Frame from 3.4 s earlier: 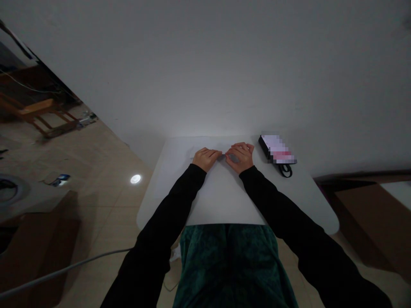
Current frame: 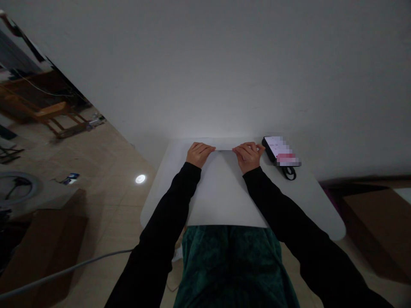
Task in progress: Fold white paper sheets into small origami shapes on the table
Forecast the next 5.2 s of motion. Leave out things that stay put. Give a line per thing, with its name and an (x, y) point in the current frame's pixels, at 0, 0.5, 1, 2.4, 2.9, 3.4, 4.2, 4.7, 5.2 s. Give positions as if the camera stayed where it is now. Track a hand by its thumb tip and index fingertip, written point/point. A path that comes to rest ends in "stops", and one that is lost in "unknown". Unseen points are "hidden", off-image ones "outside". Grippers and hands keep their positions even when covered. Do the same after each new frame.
white paper sheet: (223, 150) (224, 150) (225, 154) (213, 166) (211, 172) (215, 153) (232, 141) (223, 158) (235, 152)
left hand: (213, 150)/(215, 151) (215, 151)/(216, 145) (218, 152)/(223, 152) (210, 140)/(208, 135) (211, 139)/(210, 136) (191, 133)/(208, 139) (205, 140)/(212, 150) (205, 138)/(215, 143) (201, 136)/(215, 141)
right hand: (234, 148)/(233, 151) (234, 150)/(231, 152) (231, 152)/(230, 154) (225, 157)/(229, 157) (222, 163)/(225, 159) (233, 152)/(237, 150) (257, 136)/(255, 140) (236, 152)/(236, 155) (253, 136)/(258, 141)

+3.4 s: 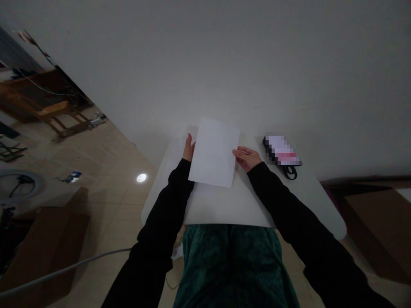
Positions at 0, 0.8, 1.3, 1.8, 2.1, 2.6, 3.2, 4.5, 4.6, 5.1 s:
white paper sheet: (215, 152) (233, 140) (223, 157) (235, 151) (230, 151) (227, 175) (223, 160) (227, 166) (229, 157) (228, 156)
left hand: (192, 132)/(208, 138) (206, 139)/(212, 149) (206, 137)/(215, 142) (201, 135)/(215, 140) (214, 144)/(214, 143) (226, 155)/(225, 154) (212, 145)/(213, 148) (203, 154)/(204, 154) (197, 147)/(196, 148) (216, 144)/(218, 146)
right hand: (233, 151)/(237, 149) (258, 135)/(255, 139) (237, 151)/(236, 154) (254, 135)/(259, 140) (254, 141)/(259, 137) (231, 150)/(230, 152) (248, 143)/(245, 141) (243, 142)/(242, 147) (248, 140)/(247, 143) (245, 142)/(255, 129)

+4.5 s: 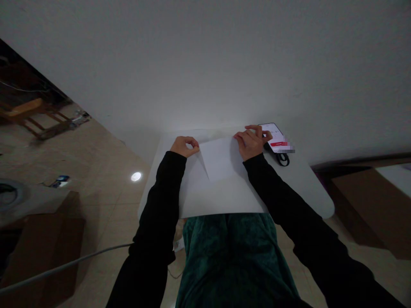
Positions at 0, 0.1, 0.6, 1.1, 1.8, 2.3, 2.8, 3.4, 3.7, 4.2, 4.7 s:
white paper sheet: (222, 158) (223, 149) (222, 148) (216, 135) (223, 142) (203, 141) (209, 164) (220, 186) (220, 190) (221, 191) (218, 187)
left hand: (196, 148)/(197, 148) (189, 141)/(189, 142) (209, 137)/(211, 138) (197, 132)/(198, 133) (212, 136)/(218, 140) unknown
right hand: (236, 133)/(235, 138) (240, 131)/(240, 134) (238, 133)/(247, 119) (229, 141)/(230, 140) (229, 146)/(232, 148) (229, 151)/(228, 149) (248, 153)/(246, 151) (219, 158)/(217, 154) (220, 158)/(223, 159) (221, 157)/(224, 159) (220, 154)/(222, 156)

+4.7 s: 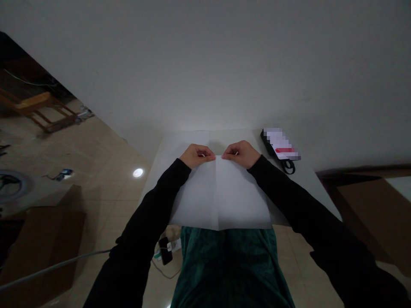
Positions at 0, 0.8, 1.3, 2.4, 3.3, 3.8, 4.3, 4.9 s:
white paper sheet: (218, 192) (217, 190) (219, 181) (221, 140) (234, 142) (210, 150) (219, 135) (223, 138)
left hand: (215, 159)/(213, 159) (212, 161)/(210, 161) (201, 160)/(196, 159) (190, 134)/(190, 135) (184, 134)/(187, 135) unknown
right hand: (222, 158)/(224, 159) (227, 158)/(229, 160) (235, 155)/(239, 155) (241, 136)/(242, 138) (265, 124)/(261, 125) (233, 143)/(233, 142) (232, 145)/(231, 144) (228, 146)/(232, 144)

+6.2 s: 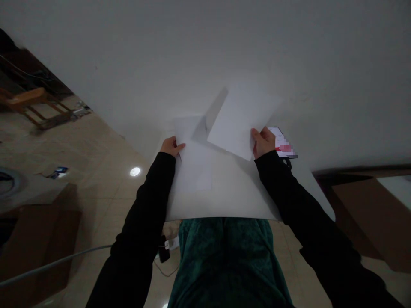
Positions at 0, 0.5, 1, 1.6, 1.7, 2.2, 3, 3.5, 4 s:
white paper sheet: (243, 118) (221, 139) (223, 133) (236, 140) (234, 143) (230, 146) (231, 147) (229, 144) (236, 144)
white paper half sheet: (193, 139) (180, 157) stops
left hand: (185, 145)/(182, 143) (198, 134)/(198, 145) (213, 143)/(209, 149) (206, 138)/(211, 133) (216, 143)/(215, 134) (221, 143)/(219, 143) (220, 143)/(221, 147) (221, 140)/(223, 139) unknown
right hand: (251, 128)/(254, 127) (233, 140)/(232, 135) (229, 148)/(236, 133) (237, 138)/(246, 128) (233, 141)/(242, 131) (234, 141)/(233, 137) (225, 146)/(229, 147) (227, 147)/(229, 143) (228, 145)/(233, 144)

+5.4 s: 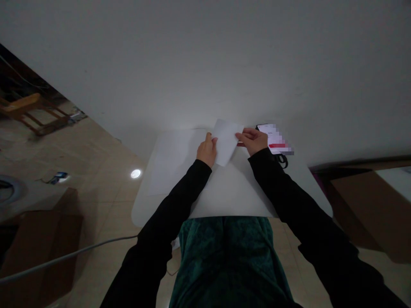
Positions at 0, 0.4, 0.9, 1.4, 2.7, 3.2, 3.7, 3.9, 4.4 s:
white paper sheet: (226, 140) (226, 141) (223, 140) (222, 140) (217, 138) (212, 136) (212, 132) (218, 128) (222, 143)
left hand: (218, 137)/(214, 136) (216, 138)/(214, 136) (211, 137)/(209, 137) (211, 138)/(209, 136) (204, 136)/(202, 133) (201, 134)/(199, 132) (203, 132)/(200, 128) (209, 133)/(200, 122) (221, 146)/(222, 145)
right hand: (235, 132)/(239, 132) (238, 132)/(241, 127) (230, 136)/(233, 139) (226, 140)/(228, 144) (215, 150)/(218, 157) (212, 152)/(220, 168) (226, 142)/(225, 152) (232, 137)/(228, 137) (226, 143)/(223, 145)

